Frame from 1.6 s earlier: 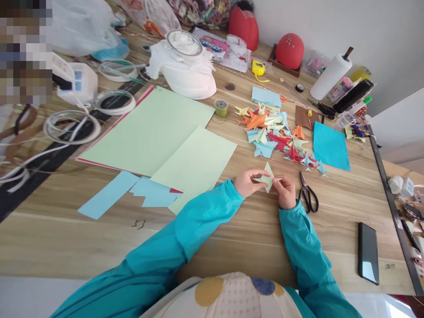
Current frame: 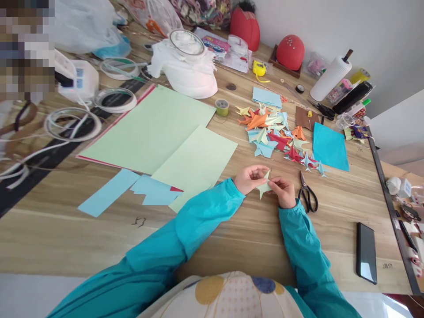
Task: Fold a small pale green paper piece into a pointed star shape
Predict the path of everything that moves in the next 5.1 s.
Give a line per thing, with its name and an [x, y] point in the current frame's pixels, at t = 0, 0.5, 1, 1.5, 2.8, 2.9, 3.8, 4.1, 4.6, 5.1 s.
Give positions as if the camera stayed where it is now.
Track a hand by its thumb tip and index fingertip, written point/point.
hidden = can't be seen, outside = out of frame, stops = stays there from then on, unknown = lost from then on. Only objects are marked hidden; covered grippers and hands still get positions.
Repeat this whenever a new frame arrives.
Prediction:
pale green folded paper star: [264, 186] [269, 178] [271, 180] [274, 179] [269, 184] [268, 184] [264, 177] stops
black scissors: [306, 193] [306, 193] [306, 193] [306, 193] [306, 193] [306, 193] [301, 197] [282, 219] [273, 226] [266, 227]
left hand: [269, 180]/[269, 169] [269, 178]/[268, 167] [267, 171]/[268, 169] [269, 174]/[267, 179] [269, 189]/[271, 181] [268, 189]/[270, 182] [263, 183]/[264, 176] stops
right hand: [270, 183]/[269, 184] [273, 182]/[274, 182] [277, 177]/[274, 178] [282, 174]/[277, 178] [274, 180]/[271, 183] [274, 181]/[270, 183] [300, 203]/[304, 192] [281, 223]/[279, 208] [281, 226]/[269, 207] [262, 224]/[258, 211]

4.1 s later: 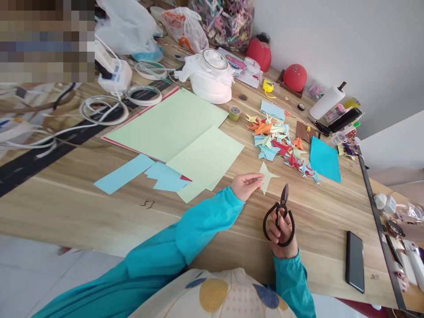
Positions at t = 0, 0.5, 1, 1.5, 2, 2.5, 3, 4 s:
black scissors: [281, 215] [272, 220] [265, 223] stops
right hand: [280, 218]/[278, 206] [279, 221]/[269, 204] [261, 219]/[257, 209] stops

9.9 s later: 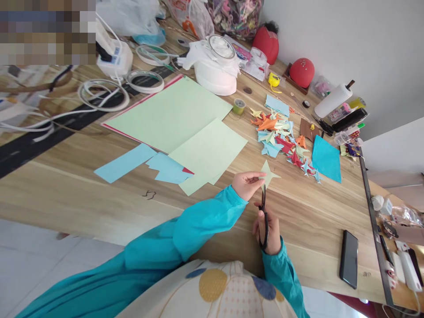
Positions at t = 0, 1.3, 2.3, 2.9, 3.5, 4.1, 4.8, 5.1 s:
black scissors: [263, 216] [263, 216] [264, 217] [264, 217] [287, 206] [295, 192] [297, 186] [302, 194]
left hand: [267, 181]/[267, 175] [267, 181]/[267, 176] [267, 181]/[266, 176] [267, 182]/[267, 176] [265, 178]/[264, 172] [267, 185]/[266, 174] [263, 177]/[266, 174] [260, 172]/[265, 178]
right hand: [260, 211]/[254, 205] [261, 210]/[253, 207] [261, 210]/[253, 209] [259, 211]/[253, 211] [280, 204]/[287, 201] [295, 197]/[296, 186] [294, 188]/[297, 180] [268, 184]/[269, 183]

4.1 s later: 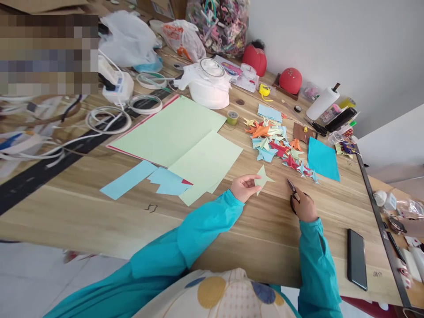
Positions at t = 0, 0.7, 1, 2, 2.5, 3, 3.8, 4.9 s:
pale green folded paper star: [262, 179] [259, 183] [260, 181] [267, 187] [265, 179] [265, 180] stops
left hand: [264, 189]/[262, 178] [260, 181]/[262, 179] [257, 177]/[262, 182] [264, 192]/[267, 188] [264, 188]/[263, 185] [263, 188]/[265, 185] [263, 185]/[263, 184] [264, 186]/[262, 187]
right hand: [295, 199]/[295, 188] [292, 190]/[294, 181] [264, 188]/[266, 187] [268, 185]/[271, 180] [268, 184]/[268, 176] [267, 184]/[265, 181] [266, 184]/[265, 182] [264, 187]/[263, 183]

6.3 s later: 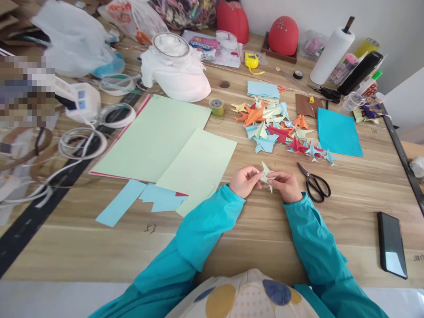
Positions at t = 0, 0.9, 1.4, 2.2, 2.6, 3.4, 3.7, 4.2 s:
left hand: [266, 174]/[262, 179] [266, 173]/[262, 179] [266, 175]/[260, 180] [266, 172]/[262, 177] [267, 175]/[260, 177] [267, 175]/[261, 177] [267, 175]/[261, 177] [260, 167]/[260, 174]

